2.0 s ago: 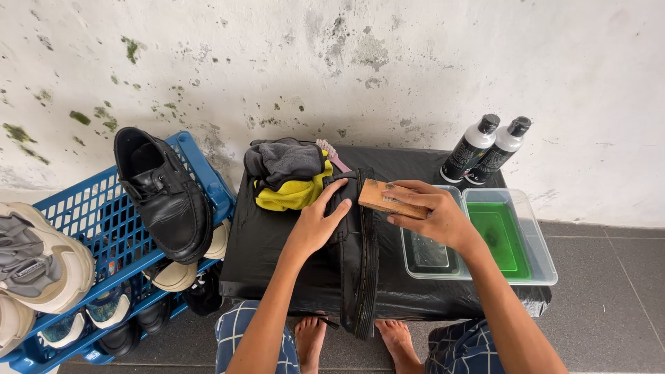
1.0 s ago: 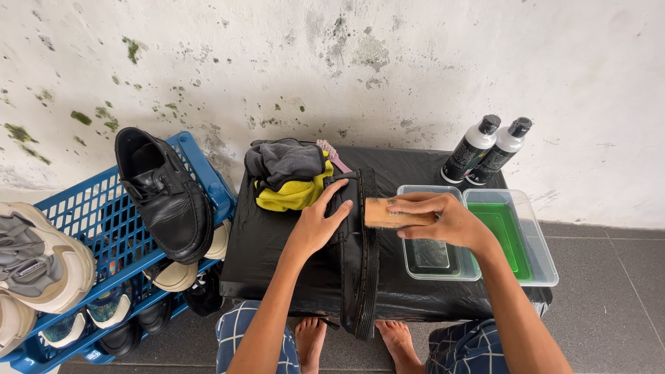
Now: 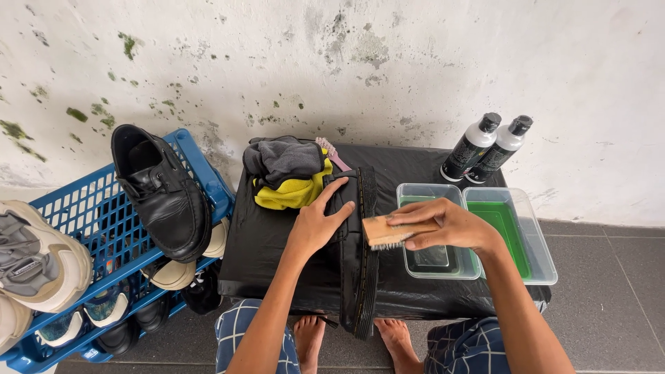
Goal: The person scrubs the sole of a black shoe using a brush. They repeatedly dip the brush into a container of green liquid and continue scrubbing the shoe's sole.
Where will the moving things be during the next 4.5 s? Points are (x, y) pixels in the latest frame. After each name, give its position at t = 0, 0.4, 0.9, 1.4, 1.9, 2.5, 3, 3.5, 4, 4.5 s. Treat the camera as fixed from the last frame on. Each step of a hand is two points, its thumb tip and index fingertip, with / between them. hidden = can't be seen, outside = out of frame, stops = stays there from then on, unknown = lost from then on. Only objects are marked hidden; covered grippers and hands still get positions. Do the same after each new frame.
wooden scrub brush: (399, 231) (397, 237) (398, 228) (395, 230) (394, 233) (393, 236) (394, 220) (397, 231) (401, 246) (401, 251)
left hand: (352, 204)/(347, 178) (348, 200)/(345, 176) (348, 201)/(345, 177) (345, 201)/(344, 178) stops
right hand: (409, 246)/(391, 221) (409, 252)/(389, 226) (405, 245)/(387, 219) (404, 245)/(385, 220) (402, 248)/(384, 224) (401, 249)/(384, 226) (397, 238)/(382, 214) (403, 243)/(385, 223) (412, 263)/(389, 238) (412, 270)/(390, 243)

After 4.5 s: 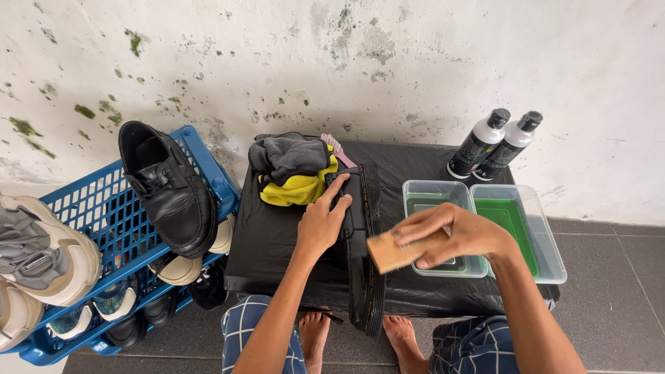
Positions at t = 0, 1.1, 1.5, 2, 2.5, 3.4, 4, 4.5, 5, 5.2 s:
wooden scrub brush: (406, 248) (405, 261) (402, 245) (438, 211) (461, 203) (500, 208) stops
left hand: (347, 199)/(347, 174) (346, 199)/(348, 176) (346, 200)/(348, 175) (348, 199)/(348, 173) (331, 194)/(334, 181) stops
right hand: (418, 267)/(395, 241) (420, 279)/(394, 252) (412, 266)/(390, 239) (445, 222)/(431, 198) (458, 223)/(460, 194) (503, 209)/(511, 208) (496, 212)/(502, 207) (492, 212)/(500, 206) (489, 217)/(503, 204) (487, 217)/(501, 204)

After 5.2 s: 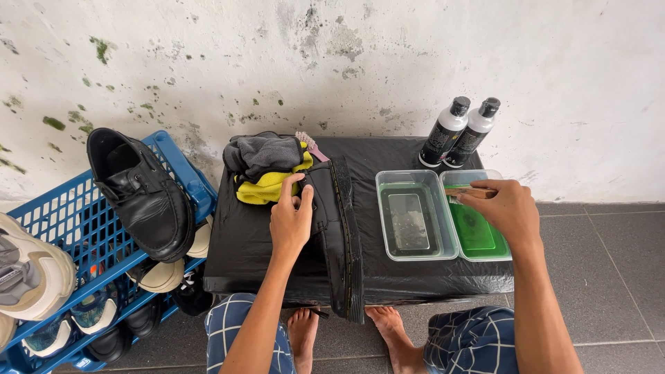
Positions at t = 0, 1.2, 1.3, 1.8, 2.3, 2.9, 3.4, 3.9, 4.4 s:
wooden scrub brush: (469, 194) (470, 193) (470, 194) (474, 185) (481, 174) (411, 180) (372, 182) (371, 182) (367, 177)
left hand: (306, 189)/(306, 179) (307, 189)/(306, 178) (307, 189)/(306, 178) (307, 188)/(306, 177) (310, 189)/(305, 175) (313, 188)/(311, 176) (315, 188)/(317, 175) stops
right hand: (458, 201)/(471, 188) (455, 202)/(470, 187) (455, 201)/(471, 187) (459, 194)/(475, 178) (472, 180)/(490, 161) (410, 192)/(416, 166) (372, 199)/(367, 173) (373, 202)/(368, 175) (370, 198)/(365, 169)

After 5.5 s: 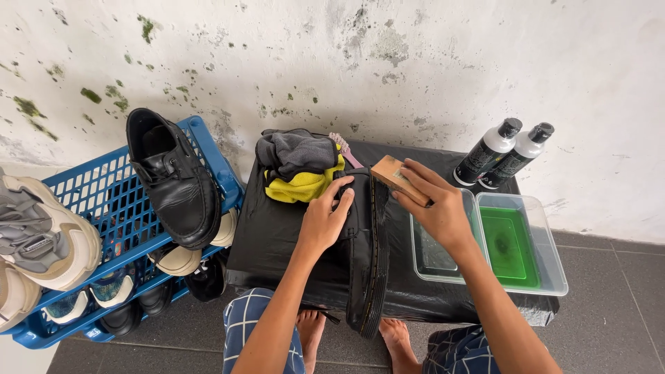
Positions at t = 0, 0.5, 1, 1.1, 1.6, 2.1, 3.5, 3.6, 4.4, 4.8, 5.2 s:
wooden scrub brush: (400, 182) (404, 201) (403, 202) (404, 205) (407, 206) (412, 220) (400, 205) (395, 194) (410, 230) (409, 220) (410, 217)
right hand: (396, 194)/(400, 169) (404, 216)/(405, 191) (400, 214)/(404, 192) (401, 218)/(403, 195) (406, 226)/(399, 202) (410, 241)/(401, 210) (399, 221)/(393, 195) (396, 213)/(394, 187) (414, 254)/(400, 224) (407, 243)/(396, 214) (410, 241)/(399, 211)

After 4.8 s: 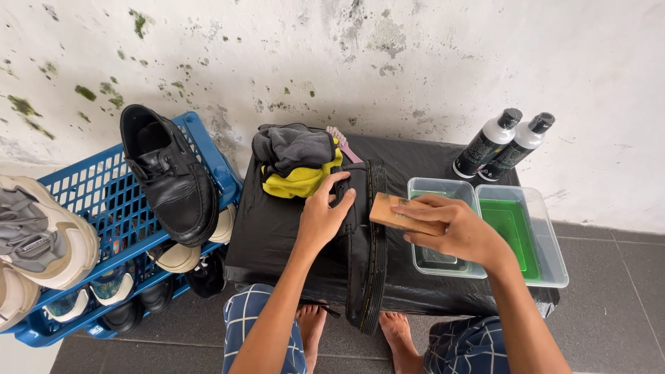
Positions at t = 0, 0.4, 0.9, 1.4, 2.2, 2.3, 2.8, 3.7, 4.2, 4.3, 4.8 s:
wooden scrub brush: (406, 214) (407, 212) (407, 218) (407, 224) (404, 229) (404, 229) (407, 243) (414, 227) (409, 245) (408, 258) (410, 258)
right hand: (405, 238)/(393, 209) (408, 235)/(397, 206) (408, 242)/(395, 214) (409, 248)/(395, 216) (408, 252)/(392, 222) (408, 250)/(392, 222) (415, 264)/(395, 240) (421, 257)/(402, 228) (416, 267)/(393, 239) (418, 281)/(392, 251) (420, 284)/(394, 255)

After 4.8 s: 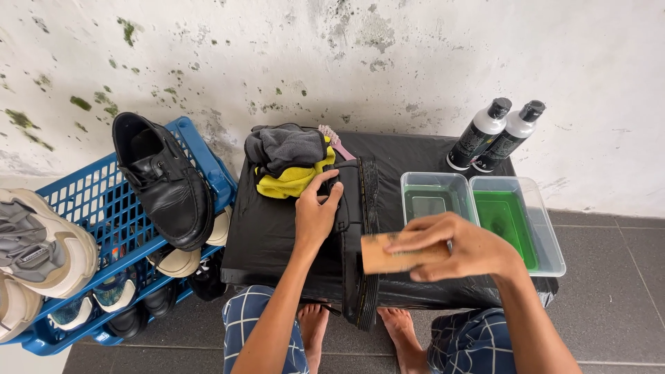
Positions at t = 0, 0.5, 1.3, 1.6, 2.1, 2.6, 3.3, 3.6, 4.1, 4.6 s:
wooden scrub brush: (403, 252) (400, 258) (398, 263) (393, 273) (396, 283) (398, 198) (400, 182) (393, 177) (388, 177) (388, 177)
right hand: (414, 278)/(388, 250) (410, 285)/(382, 256) (410, 287)/(382, 261) (407, 296)/(377, 272) (412, 305)/(377, 276) (396, 222)/(389, 190) (397, 201)/(396, 174) (391, 199)/(388, 173) (387, 196)/(384, 171) (387, 198)/(382, 175)

